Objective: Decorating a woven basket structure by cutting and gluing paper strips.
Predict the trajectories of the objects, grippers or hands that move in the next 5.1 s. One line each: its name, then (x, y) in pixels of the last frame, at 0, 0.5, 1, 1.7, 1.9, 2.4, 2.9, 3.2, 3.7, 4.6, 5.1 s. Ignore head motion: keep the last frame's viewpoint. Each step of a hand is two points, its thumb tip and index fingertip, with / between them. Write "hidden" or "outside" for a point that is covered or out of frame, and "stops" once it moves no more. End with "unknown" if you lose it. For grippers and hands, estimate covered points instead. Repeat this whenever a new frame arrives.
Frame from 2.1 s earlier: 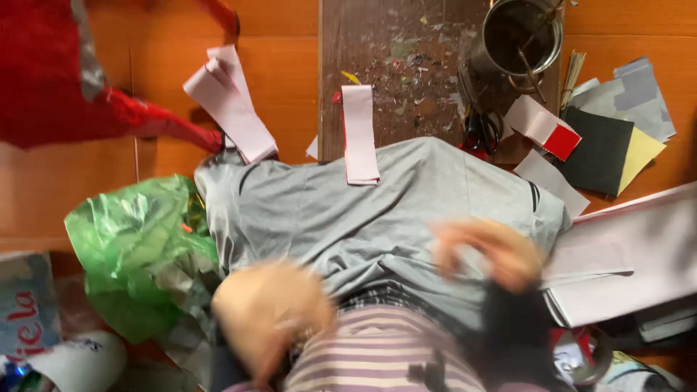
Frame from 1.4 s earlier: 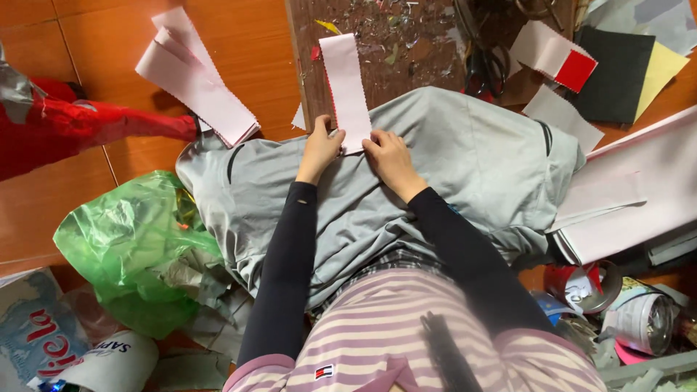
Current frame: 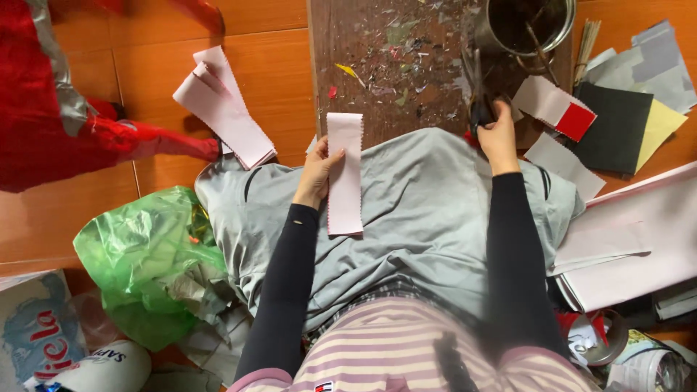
stack of zigzag-edged red and white paper strips: (344, 174) (332, 183) (326, 195) (323, 201) (351, 203) (334, 175) (315, 180) (317, 189) (311, 188) (337, 193) (346, 153)
black-handled pinking shears: (478, 100) (399, 205) (368, 233) (386, 211) (414, 171) (328, 271) (354, 232) (366, 218) (380, 219) (395, 198) (485, 104)
left hand: (343, 150)/(340, 134) (333, 163)/(319, 126) (326, 188)/(328, 148) (319, 204)/(339, 165) (345, 210)/(357, 166) (324, 170)/(355, 171) (299, 174)/(319, 166) (299, 176)/(321, 180) (302, 180)/(320, 186) (342, 186)/(347, 193) (343, 131)/(362, 141)
right hand: (477, 126)/(495, 99) (413, 244)/(384, 196) (417, 257)/(364, 225) (403, 238)/(388, 193) (396, 198)/(415, 151) (352, 245)/(335, 238) (372, 269)/(353, 222) (390, 262)/(361, 208) (411, 252)/(368, 218) (414, 217)/(385, 195) (492, 133)/(509, 109)

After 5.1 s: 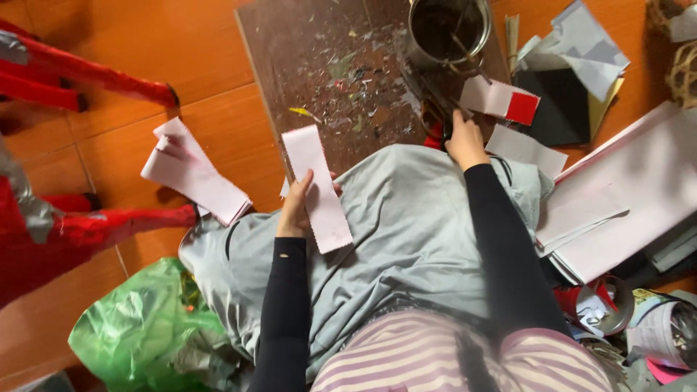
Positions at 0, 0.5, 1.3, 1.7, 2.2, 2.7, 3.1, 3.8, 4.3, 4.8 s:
stack of zigzag-edged red and white paper strips: (317, 188) (346, 154) (327, 134) (327, 134) (327, 134) (325, 139) stops
black-handled pinking shears: (436, 112) (449, 127) stops
wooden glue brush: (470, 58) (470, 58) (470, 58) (470, 58) (470, 58) (463, 43) (432, 74) (313, 138) (350, 199) (352, 172)
single red paper strip with white back: hidden hidden hidden hidden hidden (305, 130) (302, 145) (310, 155) (311, 149) (309, 148)
left hand: (309, 169)/(329, 174) (341, 178)/(345, 170) (350, 200)/(344, 204) (358, 207)/(349, 212) (339, 190)/(333, 198) (324, 177)/(308, 173) (327, 181)/(323, 168) (329, 182)/(328, 182) (329, 181)/(327, 183) (324, 180)/(321, 184)
right hand: (449, 136)/(457, 111) (354, 130)/(345, 129) (387, 168)/(401, 169) (386, 172)/(395, 172) (390, 166)/(396, 166) (474, 79)/(471, 61) (438, 103)/(430, 98) (343, 153)/(327, 143) (384, 224)/(369, 212) (385, 205)/(370, 183)

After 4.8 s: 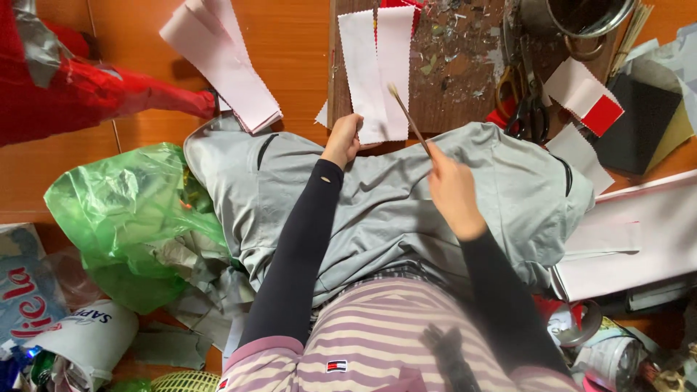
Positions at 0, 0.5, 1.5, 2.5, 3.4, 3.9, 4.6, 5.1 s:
wooden glue brush: (412, 122) (388, 36) (573, 53) stops
bundle of folded white paper strips: (223, 63) (223, 63) (220, 62) (356, 90) outside (666, 179) stops
woven bamboo animal frame covered in red paper: (44, 76) (44, 76) (44, 76) (44, 76) (44, 76) (44, 76) (51, 86) (154, 113)
left hand: (361, 117)/(356, 122) (359, 120)/(362, 124) (250, 89)/(209, 76) (362, 154)/(361, 105) (358, 186)/(358, 186) (259, 148)/(263, 141) (219, 94)/(185, 88) (288, 135)/(273, 132)
right hand: (431, 169)/(425, 141) (411, 87)/(404, 65) (437, 142)/(426, 138) (397, 148)/(385, 131) (680, 185)/outside (585, 147)/(591, 140) (562, 140)/(560, 133) (570, 141)/(568, 135)

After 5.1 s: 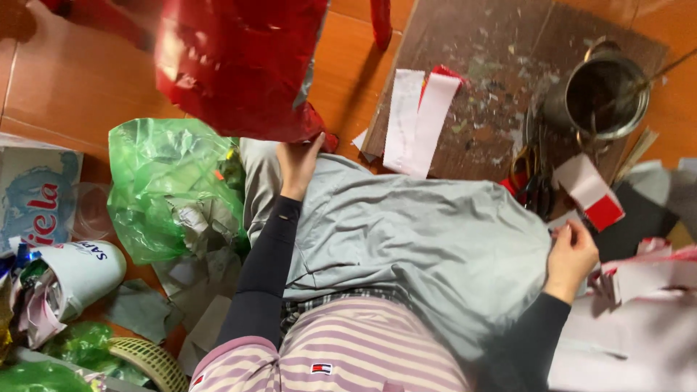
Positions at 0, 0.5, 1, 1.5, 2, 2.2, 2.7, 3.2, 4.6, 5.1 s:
wooden glue brush: (592, 136) (592, 136) (592, 136) (592, 136) (592, 136) (592, 136) (592, 136) (592, 136) (592, 136) (576, 126)
woven bamboo animal frame covered in red paper: (240, 54) (279, 17) stops
single red paper strip with white back: (403, 120) (403, 120) (412, 112) (425, 144) (403, 156) (348, 122) outside (293, 6) outside outside
single red paper strip with white back: hidden hidden hidden hidden hidden hidden hidden hidden (439, 130) (425, 121)
left hand: (322, 134)/(310, 128) (361, 172)/(365, 163) (396, 142)/(396, 137) (407, 147)/(410, 145) (393, 157)/(393, 146) (313, 111)/(317, 95) outside outside (383, 153)/(384, 149) (411, 165)/(392, 158)
right hand: (567, 225)/(567, 219) (567, 227)/(566, 222) (568, 230)/(569, 225) (441, 143)/(447, 123) (398, 162)/(404, 124) (379, 146)/(373, 127) (375, 10)/(365, 2) (359, 28)/(363, 41) (483, 143)/(481, 137) (558, 162)/(572, 146)

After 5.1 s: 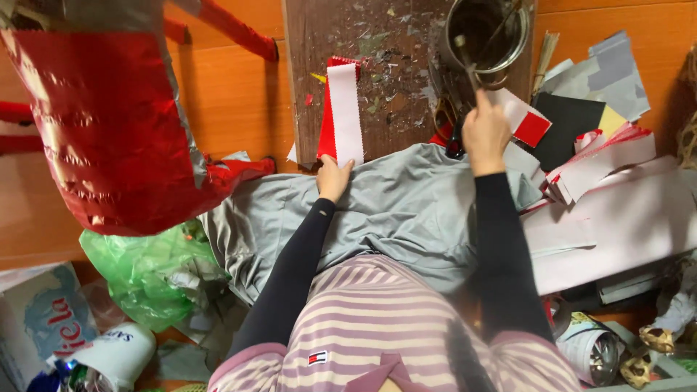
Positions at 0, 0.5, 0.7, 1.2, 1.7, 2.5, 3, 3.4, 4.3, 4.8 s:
stack of zigzag-edged red and white paper strips: (342, 113) (342, 113) (340, 113) (321, 117) stops
wooden glue brush: (470, 71) (451, 81) (406, 87) (340, 101) (352, 166) (472, 43) (480, 64) stops
single red paper strip with white back: (346, 114) (349, 114) (348, 114) (339, 118) (340, 109) (345, 116) (342, 114) (338, 117) (318, 127) (99, 29)
left hand: (352, 160)/(332, 160) (344, 163)/(336, 160) (338, 162)/(336, 157) (341, 158)/(342, 157) (332, 135)/(343, 135) (338, 147)/(346, 147) (339, 145)/(328, 141) (331, 140)/(333, 144) (282, 150)/(279, 141) outside
right hand: (475, 107)/(481, 87) (450, 110)/(438, 114) (416, 122)/(411, 114) (365, 128)/(355, 108) (381, 197)/(368, 181) (467, 96)/(470, 66) (358, 169)/(347, 135) (355, 144)/(348, 132) (322, 134)/(318, 114) (187, 3)/(178, 3)

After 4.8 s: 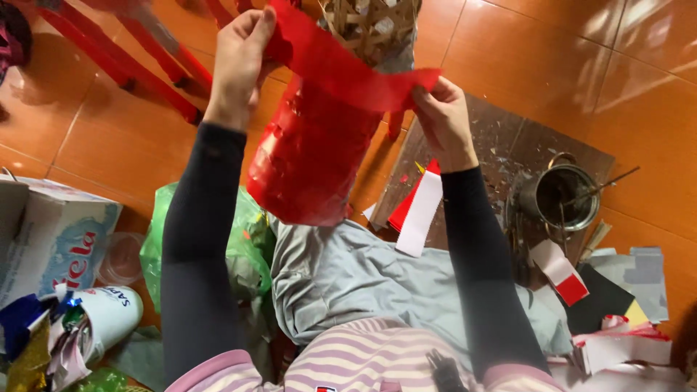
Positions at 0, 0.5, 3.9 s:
woven bamboo animal frame covered in red paper: (325, 114) (325, 114) (320, 85)
left hand: (272, 15)/(282, 24) (318, 20)/(320, 40) (263, 70)/(274, 46)
right hand: (421, 91)/(413, 88) (410, 91)/(409, 105) (376, 134)/(376, 107)

